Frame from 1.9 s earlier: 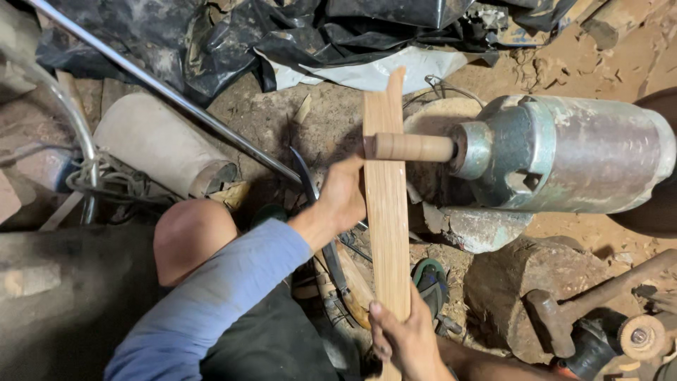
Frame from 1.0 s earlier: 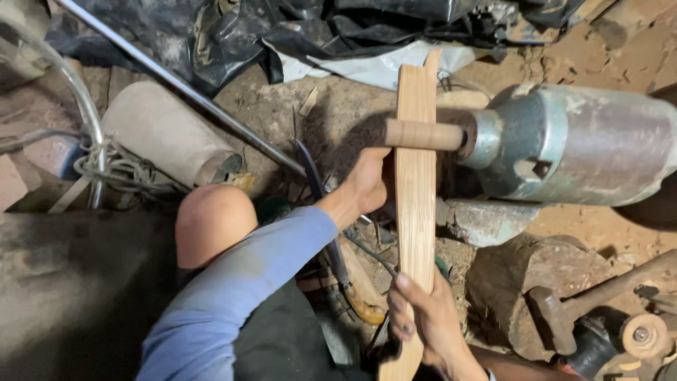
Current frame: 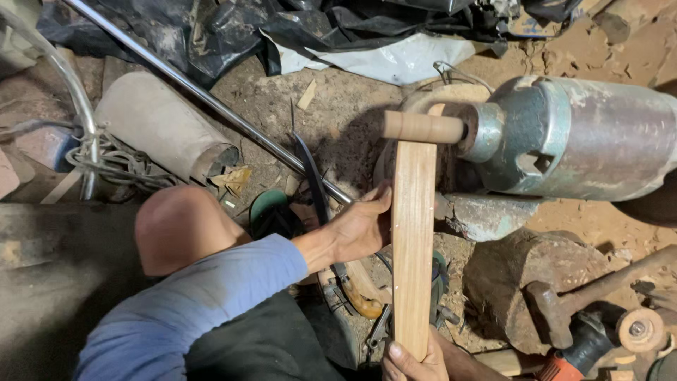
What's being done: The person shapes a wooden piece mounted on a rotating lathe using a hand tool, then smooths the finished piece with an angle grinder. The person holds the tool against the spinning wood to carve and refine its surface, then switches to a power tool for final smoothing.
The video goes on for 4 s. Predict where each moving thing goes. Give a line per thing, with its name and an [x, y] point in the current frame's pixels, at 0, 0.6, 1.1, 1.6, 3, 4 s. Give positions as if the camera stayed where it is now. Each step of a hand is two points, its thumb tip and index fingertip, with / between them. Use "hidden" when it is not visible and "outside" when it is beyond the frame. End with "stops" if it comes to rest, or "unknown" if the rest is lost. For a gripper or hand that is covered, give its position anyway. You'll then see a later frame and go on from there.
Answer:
long carved wooden knife sheath: [413, 259] [422, 177] [414, 100] [406, 155] [408, 147] [407, 57]
left hand: [393, 188]/[416, 179] [396, 93]/[432, 98] [394, 39]/[413, 35] [386, 93]/[404, 83] [387, 89]/[398, 77] [392, 43]/[404, 24]
right hand: [393, 349]/[394, 327] [434, 238]/[416, 244] [429, 156]/[409, 177] [422, 213]/[406, 245] [427, 248]/[404, 253] [422, 153]/[405, 141]

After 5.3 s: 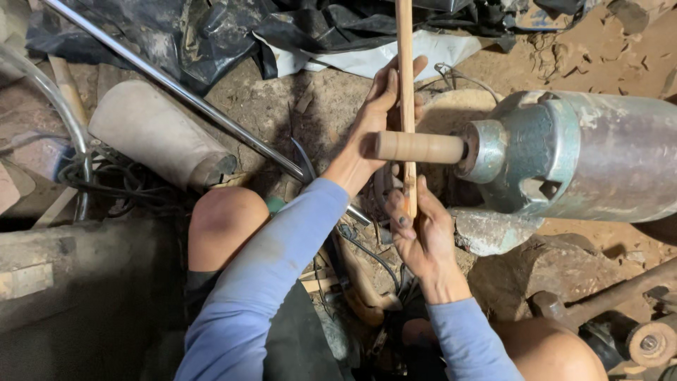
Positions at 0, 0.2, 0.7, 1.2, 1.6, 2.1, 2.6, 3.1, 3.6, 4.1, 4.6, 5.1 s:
long carved wooden knife sheath: [406, 74] [405, 76] [413, 123] [414, 108] [410, 65] [415, 79] [403, 152] [401, 246] [407, 298] [332, 236] [368, 269] [372, 274]
left hand: [390, 70]/[408, 55] [390, 77]/[407, 62] [401, 168]/[405, 159] [408, 133]/[432, 125] [397, 71]/[418, 56] [395, 74]/[417, 51] [403, 147]/[420, 139] [385, 231]/[375, 207] [388, 292]/[402, 271] [341, 211]/[344, 208] [391, 263]/[375, 226] [425, 236]/[401, 185]
right hand: [424, 181]/[405, 184] [426, 182]/[405, 183] [417, 261]/[397, 259] [418, 244]/[404, 234] [424, 189]/[405, 171] [421, 227]/[409, 209] [416, 312]/[405, 292] [399, 362]/[387, 337] [395, 336]/[386, 315] [414, 353]/[431, 307] [357, 294]/[380, 258] [377, 250]/[375, 236]

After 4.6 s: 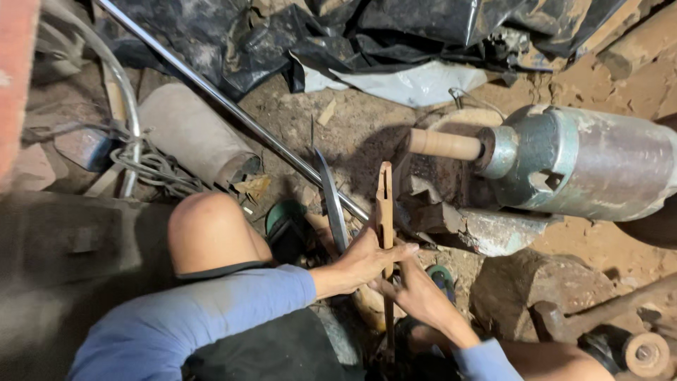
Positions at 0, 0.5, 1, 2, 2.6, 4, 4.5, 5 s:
long carved wooden knife sheath: [387, 259] [390, 264] [397, 256] [405, 263] [408, 261] [404, 266] stops
left hand: [412, 250]/[397, 219] [445, 226]/[422, 184] [448, 205]/[427, 178] [452, 220]/[435, 212] [450, 208]/[434, 203] [455, 208]/[439, 192] [454, 213]/[434, 194] [452, 212]/[435, 198]
right hand: [375, 283]/[395, 254] [394, 245]/[391, 234] [401, 229]/[397, 224] [405, 243]/[400, 236] [409, 235]/[404, 230] [404, 241]/[400, 232] stops

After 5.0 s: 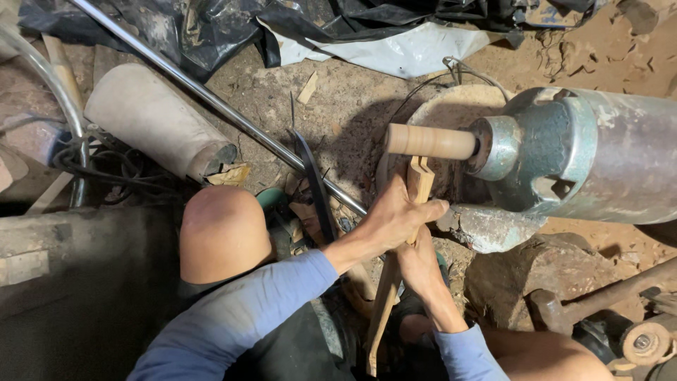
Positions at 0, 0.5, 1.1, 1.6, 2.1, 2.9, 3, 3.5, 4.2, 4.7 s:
long carved wooden knife sheath: [392, 265] [401, 264] [409, 269] [408, 276] [397, 285] [394, 290] [394, 290] [405, 266] [379, 288] [623, 320]
left hand: [444, 206]/[425, 189] [437, 215]/[418, 196] [434, 270]/[446, 220] [415, 247]/[423, 216] [408, 225]/[416, 218] [401, 222]/[412, 209] [404, 228]/[412, 205] [424, 257]/[427, 236] [426, 258]/[431, 255] [451, 280]/[453, 268]
right hand: [395, 235]/[394, 221] [394, 239]/[401, 206] [414, 262]/[429, 244] [391, 271]/[431, 245] [379, 273]/[411, 244] [379, 278]/[399, 240] [379, 278]/[397, 248] [411, 276]/[424, 269] [471, 276]/[465, 258] outside

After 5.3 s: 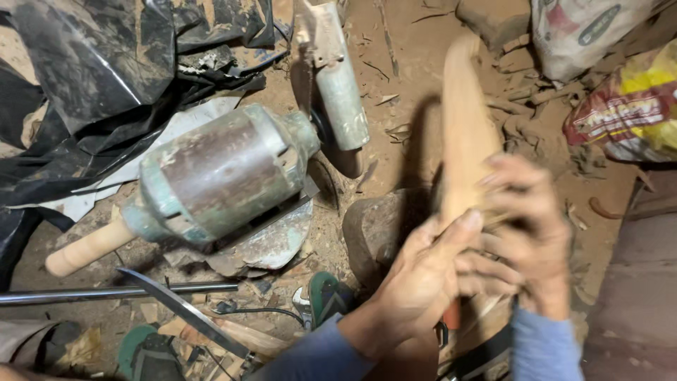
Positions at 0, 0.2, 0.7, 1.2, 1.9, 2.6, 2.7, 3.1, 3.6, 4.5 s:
long carved wooden knife sheath: [468, 159] [450, 174] [475, 117] [420, 53] [369, 38] [365, 35] [367, 34] [365, 38] [497, 65] outside
left hand: [468, 216]/[497, 226] [474, 223]/[481, 210] [442, 195]/[453, 200] [421, 142]/[422, 141] [398, 129]/[395, 129] [397, 127]/[415, 135] [398, 128]/[416, 135] [400, 139]/[403, 141] [368, 270]/[367, 268] outside/[141, 365]
right hand: [481, 226]/[496, 206] [475, 217]/[479, 200] [509, 165]/[519, 142] [422, 87]/[416, 83] [380, 76]/[374, 72] [378, 80]/[374, 77] [379, 80]/[374, 77] [382, 85]/[380, 78] [511, 102]/[473, 104] [139, 304]/[165, 312]

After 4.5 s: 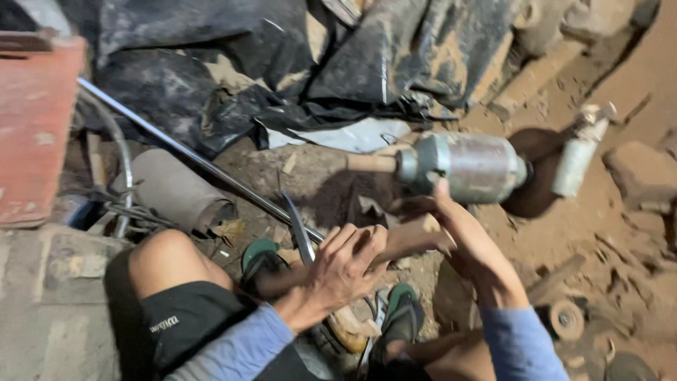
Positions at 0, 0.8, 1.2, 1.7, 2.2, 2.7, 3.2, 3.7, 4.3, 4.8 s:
long carved wooden knife sheath: [365, 254] [392, 260] [414, 266] [422, 267] [381, 292] [382, 274] [382, 272] stops
left hand: [381, 258]/[387, 222] [416, 226]/[430, 211] [411, 251]/[427, 263] [404, 288]/[413, 268] [372, 201]/[387, 205] [378, 188]/[391, 196] [381, 185]/[392, 197] [379, 194]/[391, 198] [381, 187]/[391, 190] [379, 187]/[391, 188]
right hand: [439, 185]/[399, 207] [426, 203]/[429, 175] [483, 202]/[481, 186] [423, 203]/[441, 159] [375, 223]/[371, 228] [381, 206]/[377, 214] [382, 203]/[377, 210] [381, 214]/[376, 220] [383, 200]/[379, 209] [382, 205]/[376, 210]

